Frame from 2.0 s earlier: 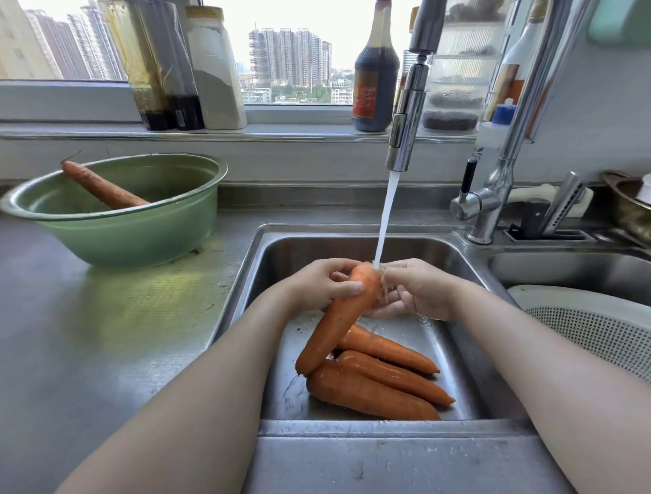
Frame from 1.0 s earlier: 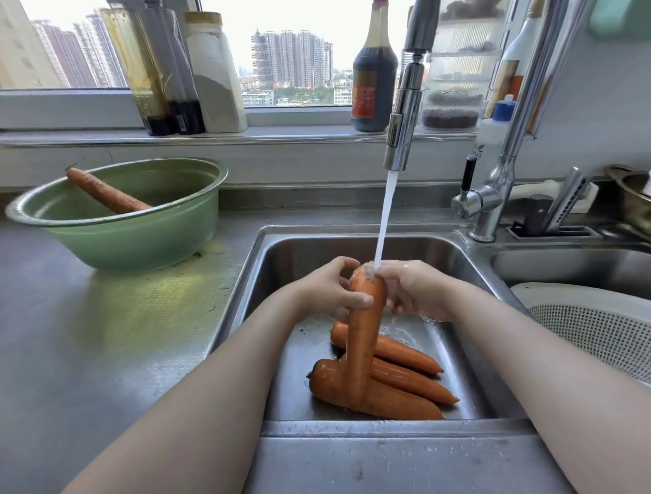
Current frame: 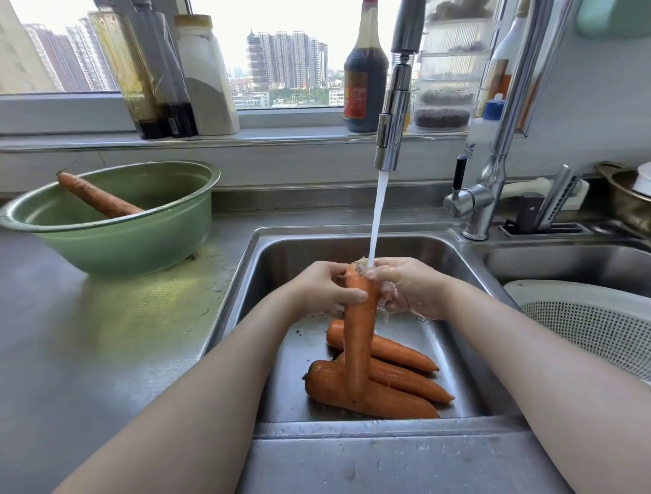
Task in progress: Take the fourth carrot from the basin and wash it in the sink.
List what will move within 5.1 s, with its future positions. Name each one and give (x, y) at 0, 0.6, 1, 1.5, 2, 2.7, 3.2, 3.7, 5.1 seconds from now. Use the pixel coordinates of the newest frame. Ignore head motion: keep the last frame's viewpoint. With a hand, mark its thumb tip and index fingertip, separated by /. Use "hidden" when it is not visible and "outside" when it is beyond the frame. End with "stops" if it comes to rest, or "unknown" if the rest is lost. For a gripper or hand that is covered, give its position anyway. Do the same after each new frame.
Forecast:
left hand: (367, 297)/(365, 280) (365, 301)/(363, 283) (368, 301)/(360, 288) (370, 299)/(361, 285) (370, 301)/(361, 285) (369, 302)/(360, 283) (366, 300)/(356, 277) (371, 307)/(361, 282) (369, 311)/(360, 281)
right hand: (363, 275)/(351, 275) (357, 270)/(347, 276) (361, 283)/(351, 284) (361, 272)/(351, 282) (368, 280)/(353, 283) (365, 287)/(351, 285) (362, 284)/(350, 280) (374, 270)/(372, 282) (360, 278)/(361, 281)

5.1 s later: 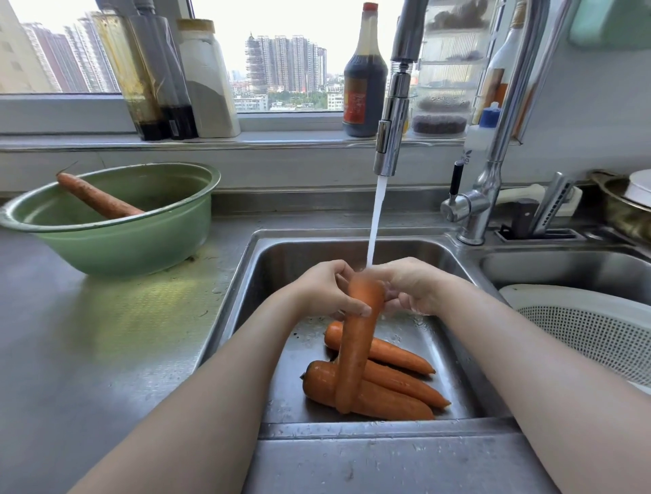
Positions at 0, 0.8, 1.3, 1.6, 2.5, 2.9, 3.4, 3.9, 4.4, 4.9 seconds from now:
left hand: (367, 313)/(358, 284) (363, 304)/(355, 275) (361, 311)/(363, 284) (363, 310)/(364, 280) (370, 309)/(358, 279) (366, 305)/(353, 278) (366, 299)/(351, 274) (365, 299)/(354, 274) (368, 298)/(355, 271) (384, 301)/(361, 274)
right hand: (358, 281)/(358, 283) (361, 264)/(352, 263) (373, 274)/(355, 271) (367, 272)/(356, 270) (356, 277)/(348, 274) (357, 276)/(349, 277) (360, 283)/(349, 274) (358, 283)/(349, 276) (362, 283)/(351, 274) (365, 288)/(356, 284)

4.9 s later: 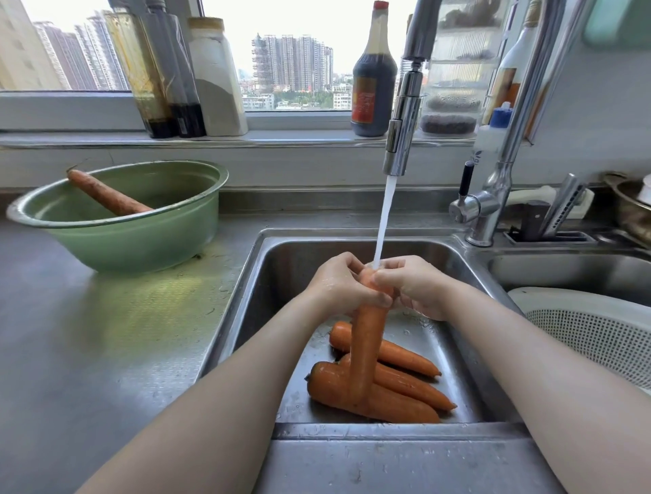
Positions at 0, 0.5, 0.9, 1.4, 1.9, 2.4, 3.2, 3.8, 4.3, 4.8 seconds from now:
large thick orange carrot: (367, 332) (364, 328) (355, 318) (370, 314) (365, 318) (396, 316) (397, 315) (400, 319) (398, 297) (394, 287)
left hand: (391, 302)/(368, 274) (382, 298)/(369, 269) (355, 288)/(366, 264) (372, 251)/(377, 253) (377, 275)/(379, 261) (369, 273)/(382, 262) (372, 264)/(379, 257) (377, 266)/(388, 253) (359, 257)/(374, 260) (361, 257)/(372, 258)
right hand: (372, 288)/(363, 285) (383, 272)/(368, 271) (368, 253)/(373, 246) (382, 247)/(362, 257) (372, 330)/(351, 305) (376, 319)/(371, 299) (375, 309)/(369, 295) (378, 314)/(371, 301) (383, 316)/(374, 283) (380, 295)/(377, 262)

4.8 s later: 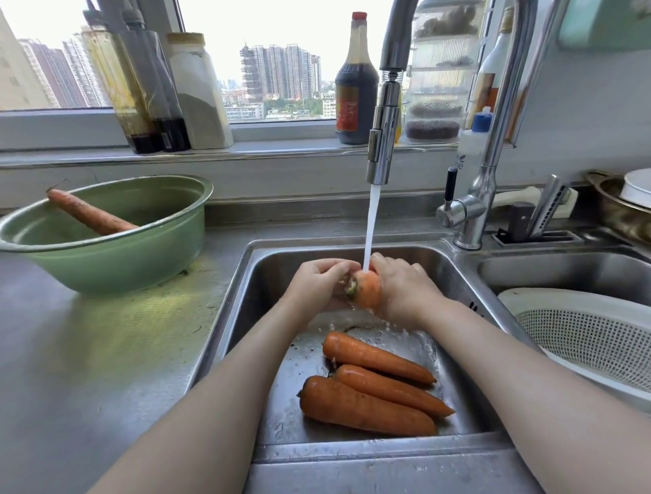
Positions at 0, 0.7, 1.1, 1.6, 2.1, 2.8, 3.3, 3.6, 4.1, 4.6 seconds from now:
large thick orange carrot: (384, 295) (386, 294) (386, 294) (384, 293) (381, 320) (357, 305) (346, 300) (377, 307) (372, 297) (399, 295)
left hand: (350, 266)/(361, 267) (360, 291)/(377, 267) (363, 285)/(371, 265) (359, 288)/(375, 262) (336, 263)/(350, 257) (314, 258)/(327, 271) (299, 264)/(307, 278) (343, 322)/(349, 287) (363, 337)/(353, 327) (371, 280)/(370, 278)
right hand: (371, 304)/(367, 270) (372, 310)/(372, 278) (373, 315)/(377, 283) (370, 306)/(374, 278) (352, 281)/(353, 285) (358, 300)/(357, 319) (339, 326)/(349, 308) (381, 331)/(387, 327) (378, 297)/(361, 289) (401, 320)/(399, 312)

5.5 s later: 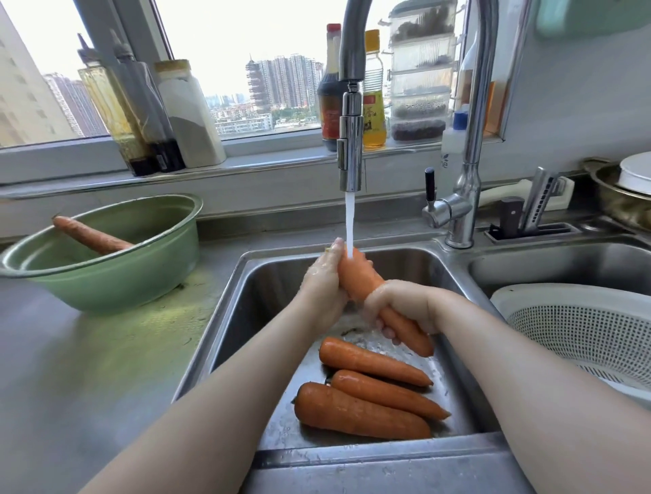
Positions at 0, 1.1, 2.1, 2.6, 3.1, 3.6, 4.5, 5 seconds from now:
large thick orange carrot: (381, 300) (389, 301) (364, 301) (343, 294) (331, 291) (329, 296) (381, 322) (385, 343)
left hand: (341, 244)/(357, 258) (342, 250)/(356, 252) (319, 247)/(323, 257) (303, 249)/(307, 256) (286, 269)/(289, 277) (293, 297)/(302, 316) (338, 278)/(345, 300) (339, 289)/(348, 292)
right hand: (367, 322)/(373, 320) (372, 319)/(374, 324) (347, 277)/(339, 310) (333, 272)/(324, 305) (346, 275)/(329, 285) (357, 253)/(338, 268) (341, 300)/(363, 310) (352, 348)/(360, 315)

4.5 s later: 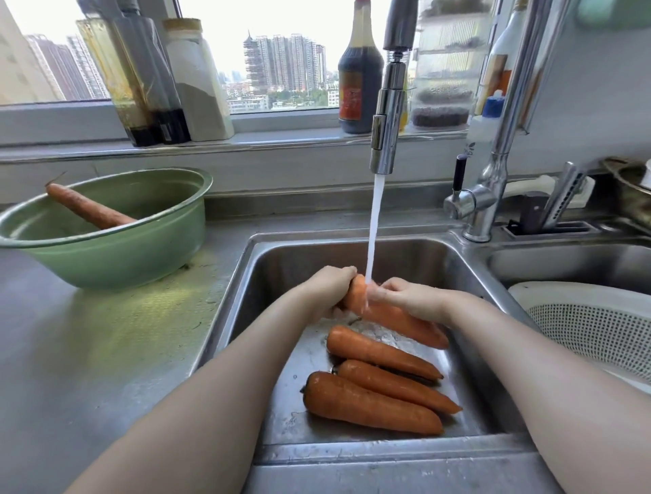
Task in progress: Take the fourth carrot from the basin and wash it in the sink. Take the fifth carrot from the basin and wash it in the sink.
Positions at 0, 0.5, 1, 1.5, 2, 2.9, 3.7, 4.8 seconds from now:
large thick orange carrot: (390, 313) (393, 335) (383, 355) stops
slender dull orange carrot: (94, 210) (94, 210) (94, 210) (94, 210) (94, 210) (129, 232) (209, 163) (360, 303)
left hand: (353, 267)/(359, 289) (355, 278)/(362, 281) (340, 313)/(338, 315) (355, 313)/(333, 311) (316, 265)/(310, 273) (93, 224)/(119, 197) (195, 178)/(209, 154) (369, 276)/(367, 306)
right hand: (359, 288)/(376, 300) (366, 339)/(372, 305) (359, 356)/(366, 341) (365, 328)/(365, 329) (320, 267)/(323, 280) (113, 242)/(144, 229) (191, 150)/(213, 179) (375, 276)/(367, 289)

